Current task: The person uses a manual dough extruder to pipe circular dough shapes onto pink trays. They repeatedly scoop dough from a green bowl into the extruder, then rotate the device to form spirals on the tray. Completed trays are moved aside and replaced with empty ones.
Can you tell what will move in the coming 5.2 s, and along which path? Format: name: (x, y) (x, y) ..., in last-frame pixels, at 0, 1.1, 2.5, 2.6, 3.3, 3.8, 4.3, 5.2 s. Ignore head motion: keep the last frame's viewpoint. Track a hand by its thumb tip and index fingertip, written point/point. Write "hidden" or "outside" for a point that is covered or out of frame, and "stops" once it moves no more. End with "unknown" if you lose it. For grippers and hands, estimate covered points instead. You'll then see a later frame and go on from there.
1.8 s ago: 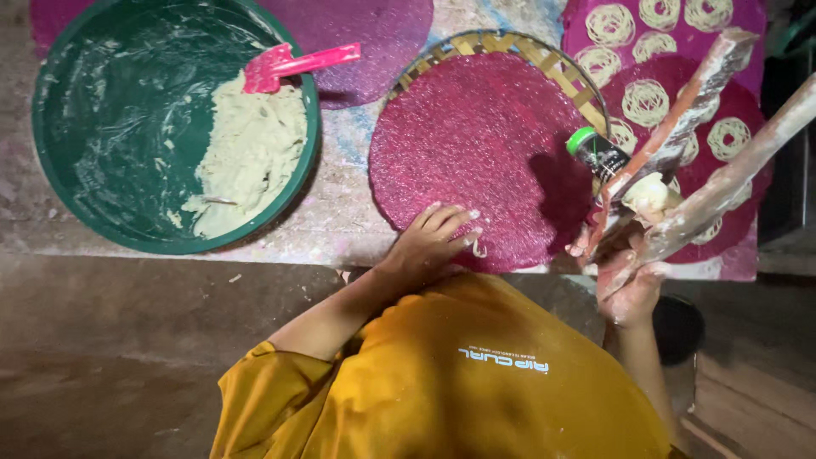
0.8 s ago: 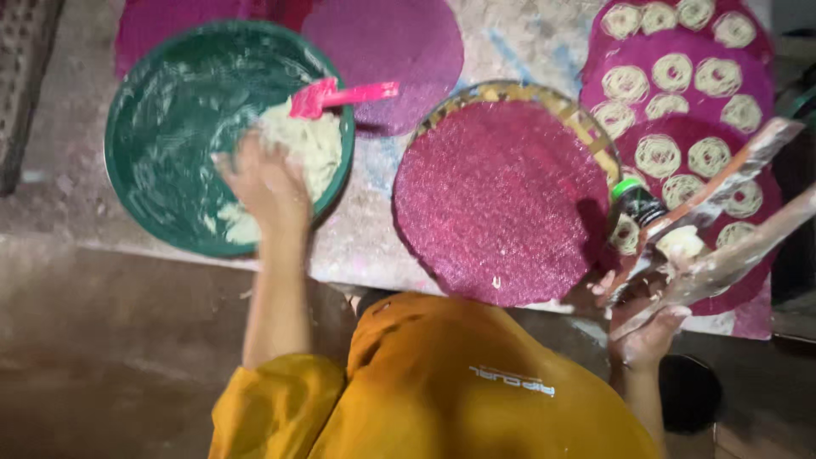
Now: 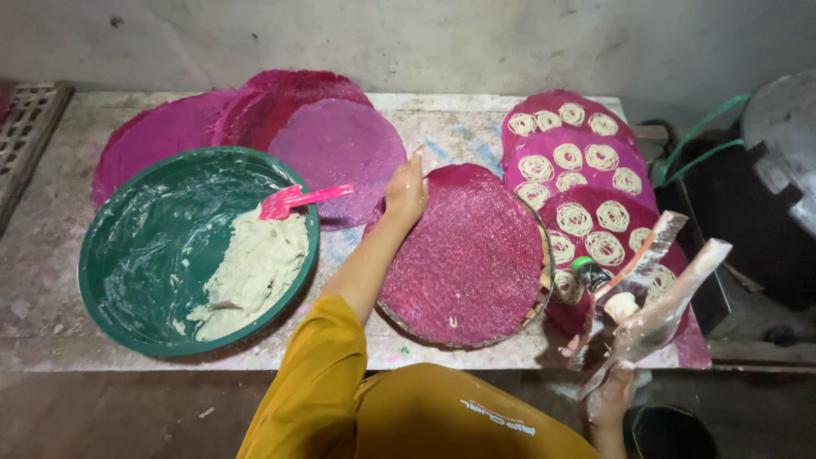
wooden dough extruder: (627, 312) (453, 272) (431, 235) (431, 234) (493, 243) (407, 247) (395, 238) (419, 226)
round dark pink mesh mat: (459, 255) (445, 243) (445, 243) (445, 243) (442, 253) stops
round woven bamboo tray: (464, 261) (464, 261) (464, 261) (464, 261) (455, 257) (451, 252) stops
left hand: (427, 178)/(421, 137) (347, 204)/(386, 195) (379, 216)/(405, 233) (382, 227)/(413, 245) (367, 290)/(348, 258) (313, 196)/(334, 211) (306, 193)/(326, 210) (371, 236)/(391, 244)
right hand: (641, 360)/(615, 329) (500, 274)/(491, 321) (459, 246)/(472, 267) (461, 247)/(468, 263) (529, 259)/(494, 283) (444, 258)/(465, 302) (426, 249)/(447, 276) (444, 244)/(448, 243)

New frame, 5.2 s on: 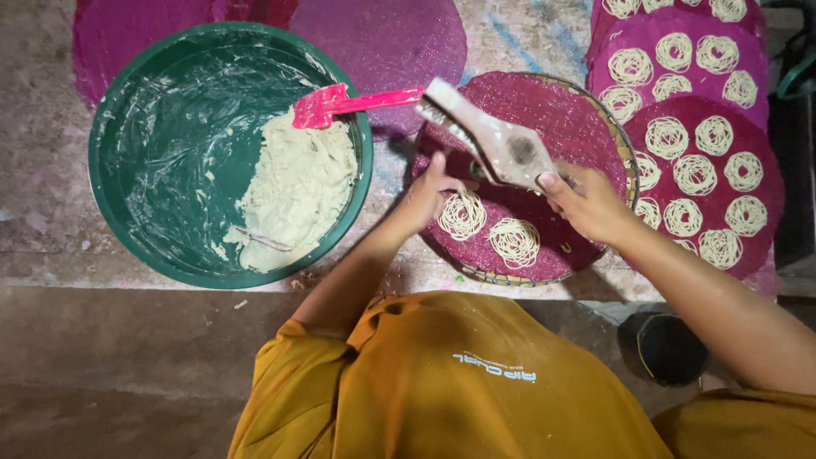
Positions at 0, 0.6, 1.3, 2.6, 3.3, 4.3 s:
wooden dough extruder: (510, 150) (413, 303) (214, 258) (91, 181) (202, 176) (131, 123)
small dough-covered knife: (261, 238) hidden hidden (274, 218) (248, 182) (260, 157)
left hand: (443, 158)/(459, 165) (447, 310)/(472, 277) (154, 288)/(182, 274) (115, 203)/(102, 193) (230, 202)/(225, 172) (166, 158)/(124, 116)
right hand: (546, 178)/(541, 173) (497, 347)/(501, 240) (303, 218)/(302, 203) (258, 231)/(257, 227) (232, 193)/(210, 189) (251, 192)/(243, 164)

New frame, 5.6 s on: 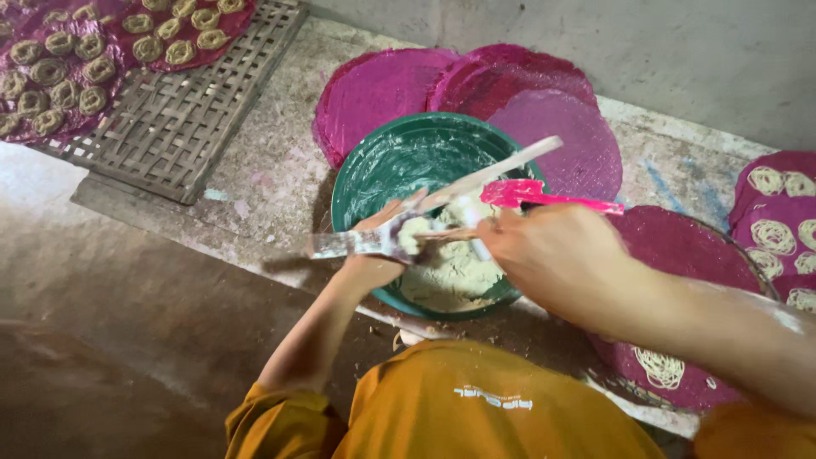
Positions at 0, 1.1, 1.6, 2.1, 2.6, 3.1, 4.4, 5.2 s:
wooden dough extruder: (418, 223) (372, 172) (546, 276) (682, 384) (793, 341) outside (514, 233) (750, 325)
round dark pink mesh mat: (682, 300) (682, 300) (682, 300) (682, 300) (682, 300) (674, 319) (695, 314) (695, 314)
round woven bamboo tray: (686, 303) (686, 303) (686, 303) (686, 303) (686, 303) (680, 322) (698, 313) (698, 313)
small dough-covered knife: (444, 235) (422, 244) (429, 258) stops
left hand: (428, 248)/(432, 216) (363, 192)/(337, 146) (503, 314)/(515, 302) (659, 403)/(666, 375) (702, 314)/(697, 252) (602, 274)/(589, 262) (485, 164)/(478, 168) (673, 251)/(700, 225)
right hand: (513, 250)/(502, 240) (459, 271)/(448, 249) (655, 252)/(575, 191) (727, 428)/(742, 374) outside/(741, 379) outside (550, 289)/(527, 274) (804, 371)/(736, 379)

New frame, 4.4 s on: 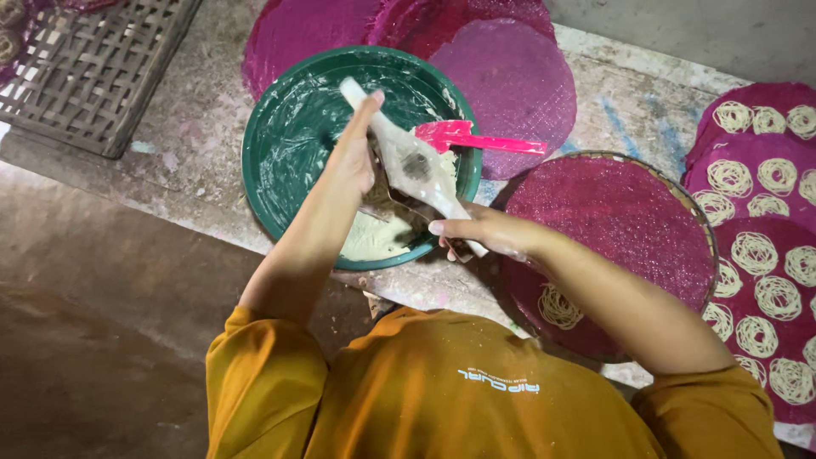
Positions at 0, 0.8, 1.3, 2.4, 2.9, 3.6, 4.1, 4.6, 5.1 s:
wooden dough extruder: (411, 172) (636, 261) (584, 240) (620, 242) (684, 264) (724, 305) (613, 275) (750, 309) (750, 318)
pale dough spiral: hidden hidden hidden (538, 256) (544, 262) (515, 219) hidden hidden hidden
left hand: (375, 95)/(382, 102) (553, 183)/(585, 154) (509, 156)/(524, 156) (539, 197)/(540, 200) (537, 277)/(563, 238) (509, 228)/(524, 206) (554, 205)/(555, 194) (533, 246)/(539, 227) (453, 189)/(459, 192)
right hand: (432, 229)/(428, 216) (688, 306)/(635, 317) (625, 275)/(605, 312) (660, 275)/(624, 281) (716, 332)/(659, 287) (745, 378)/(695, 321) (682, 329)/(613, 328) (803, 391)/(698, 317) (793, 406)/(704, 327)

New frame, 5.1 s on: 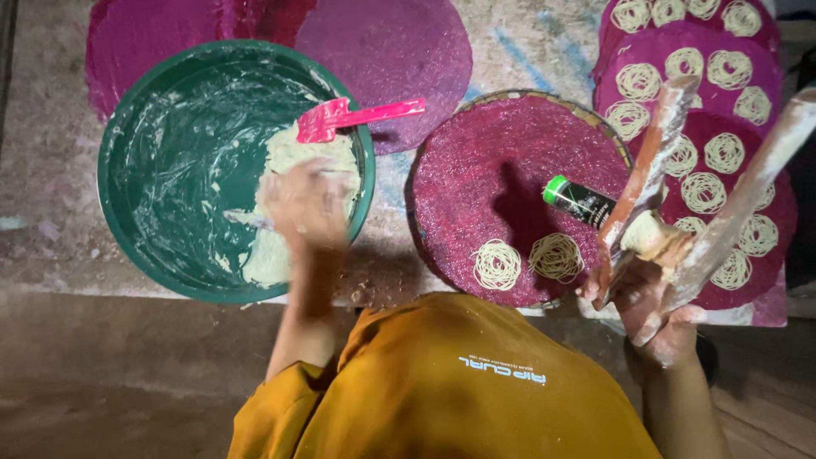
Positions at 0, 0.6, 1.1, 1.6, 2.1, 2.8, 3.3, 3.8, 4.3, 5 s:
wooden dough extruder: (657, 238) (521, 221) (510, 195) (510, 182) (520, 172) (575, 187) (572, 179) (584, 168) (620, 157) (633, 199)
left hand: (337, 184)/(345, 185) (411, 140)/(459, 131) (402, 127)/(431, 132) (402, 113)/(431, 117) (440, 168)/(452, 145) (459, 99)/(492, 125) (459, 89)/(493, 115) (483, 91)/(529, 95) (521, 175)/(515, 142) (544, 101)/(566, 132)
right hand: (702, 320)/(621, 255) (571, 226)/(543, 267) (555, 215)/(562, 251) (549, 208)/(555, 231) (546, 201)/(537, 206) (609, 209)/(606, 239) (611, 201)/(601, 222) (622, 190)/(618, 211) (652, 183)/(638, 201) (680, 223)/(665, 251)

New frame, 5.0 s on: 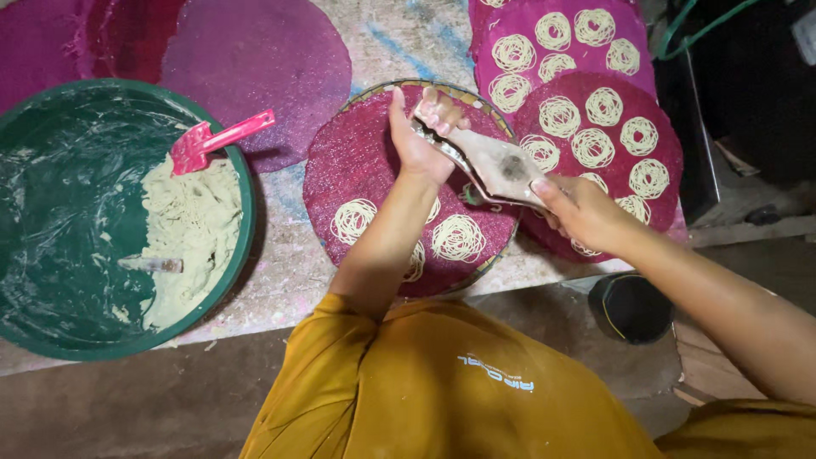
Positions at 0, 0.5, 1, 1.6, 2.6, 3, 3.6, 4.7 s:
wooden dough extruder: (500, 168) (513, 167) (534, 150) (483, 177) (27, 308) outside outside outside
small dough-covered knife: (152, 264) (152, 264) (152, 264) (152, 264) (132, 259) (124, 257) hidden (169, 293)
left hand: (398, 88)/(423, 115) (413, 90)/(435, 110) (477, 117)/(508, 148) (470, 208)/(491, 171) (41, 365)/(82, 356) outside outside outside
right hand: (543, 184)/(543, 212) (553, 180)/(562, 215) (568, 169)/(565, 185) (533, 226)/(536, 194) (40, 229)/(14, 219) (145, 267)/(143, 261) (71, 251)/(75, 243) (170, 305)/(150, 306)

